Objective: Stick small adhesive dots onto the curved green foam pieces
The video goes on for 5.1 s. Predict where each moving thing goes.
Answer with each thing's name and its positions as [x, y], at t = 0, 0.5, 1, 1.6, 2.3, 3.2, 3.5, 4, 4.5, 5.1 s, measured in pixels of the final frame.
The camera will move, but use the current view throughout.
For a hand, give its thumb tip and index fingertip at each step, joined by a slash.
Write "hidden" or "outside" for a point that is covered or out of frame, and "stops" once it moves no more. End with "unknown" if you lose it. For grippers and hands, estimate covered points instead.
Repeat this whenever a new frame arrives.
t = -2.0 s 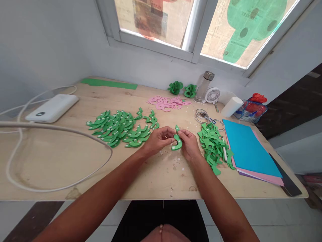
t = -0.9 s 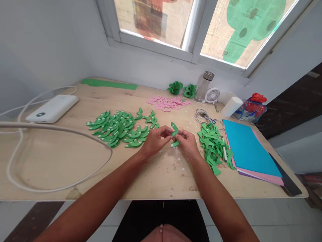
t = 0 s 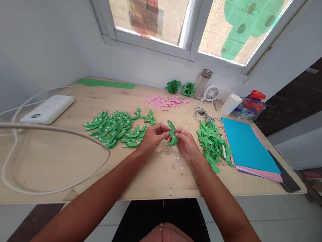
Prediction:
curved green foam piece: [173, 134] [174, 135] [174, 135] [169, 131] stops
left hand: [172, 134]/[170, 132] [174, 136]/[171, 133] [174, 137]/[171, 135] [170, 132]/[166, 130] [170, 132]/[166, 130] [166, 129]/[163, 127] [168, 129]/[164, 128] stops

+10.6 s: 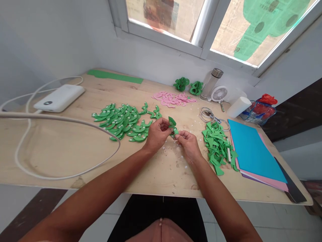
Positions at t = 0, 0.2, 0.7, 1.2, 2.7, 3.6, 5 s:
curved green foam piece: [174, 127] [173, 127] [172, 126] [166, 122] [170, 124] stops
left hand: [175, 130]/[171, 127] [174, 128]/[170, 127] [175, 128]/[169, 125] [168, 124]/[161, 121] [173, 126]/[167, 122] stops
right hand: [175, 135]/[177, 136] [175, 136]/[176, 136] [175, 135]/[176, 135] [175, 135]/[174, 127] [171, 137]/[172, 136] [173, 136]/[174, 137] [173, 135]/[174, 138]

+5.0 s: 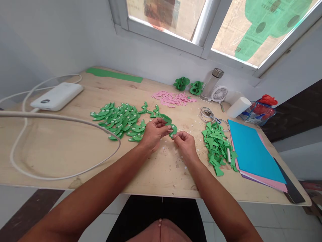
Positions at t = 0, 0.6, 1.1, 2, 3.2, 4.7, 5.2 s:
curved green foam piece: [170, 125] [170, 125] [172, 126] [180, 124] [182, 123] [173, 128] [170, 129]
left hand: [173, 127]/[166, 123] [174, 127]/[166, 123] [176, 128]/[168, 125] [184, 135]/[179, 131] [181, 134]/[178, 137] [174, 124]/[173, 123] [173, 123]/[169, 125]
right hand: [173, 135]/[174, 138] [173, 135]/[174, 135] [174, 134]/[175, 135] [182, 130]/[181, 132] [183, 130]/[183, 131] [176, 133]/[176, 135] [173, 135]/[172, 140]

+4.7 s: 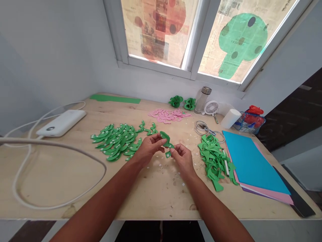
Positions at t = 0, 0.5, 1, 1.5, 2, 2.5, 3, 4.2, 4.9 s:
curved green foam piece: [167, 144] [164, 146] [167, 145] [166, 146] [167, 150] [171, 149] [173, 147] [170, 151] [170, 153]
left hand: [168, 141]/[167, 140] [166, 139]/[164, 142] [167, 141]/[166, 140] [167, 141]/[167, 140] [171, 146]/[168, 146] [171, 149]/[172, 151] [171, 151]/[173, 152] [171, 152]/[170, 155] [170, 153]/[169, 157]

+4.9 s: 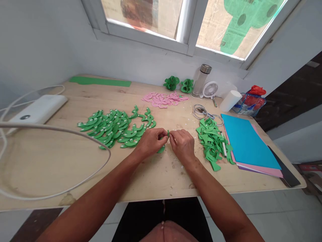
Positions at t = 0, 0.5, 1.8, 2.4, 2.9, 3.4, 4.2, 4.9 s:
curved green foam piece: [167, 138] [168, 138] [166, 139] [167, 139] [166, 140] [167, 139] [166, 131] [167, 131]
left hand: [167, 138]/[167, 142] [167, 138]/[167, 142] [172, 134]/[169, 135] [173, 133]/[169, 133] [171, 133]/[168, 135] [170, 131]/[169, 135] [168, 130]/[166, 131] [169, 135]/[167, 134]
right hand: [171, 135]/[169, 140] [172, 134]/[170, 138] [175, 130]/[171, 136] [171, 134]/[171, 135] [170, 135]/[170, 137] [171, 133]/[172, 135] [167, 137]/[168, 137] [168, 136]/[170, 136]

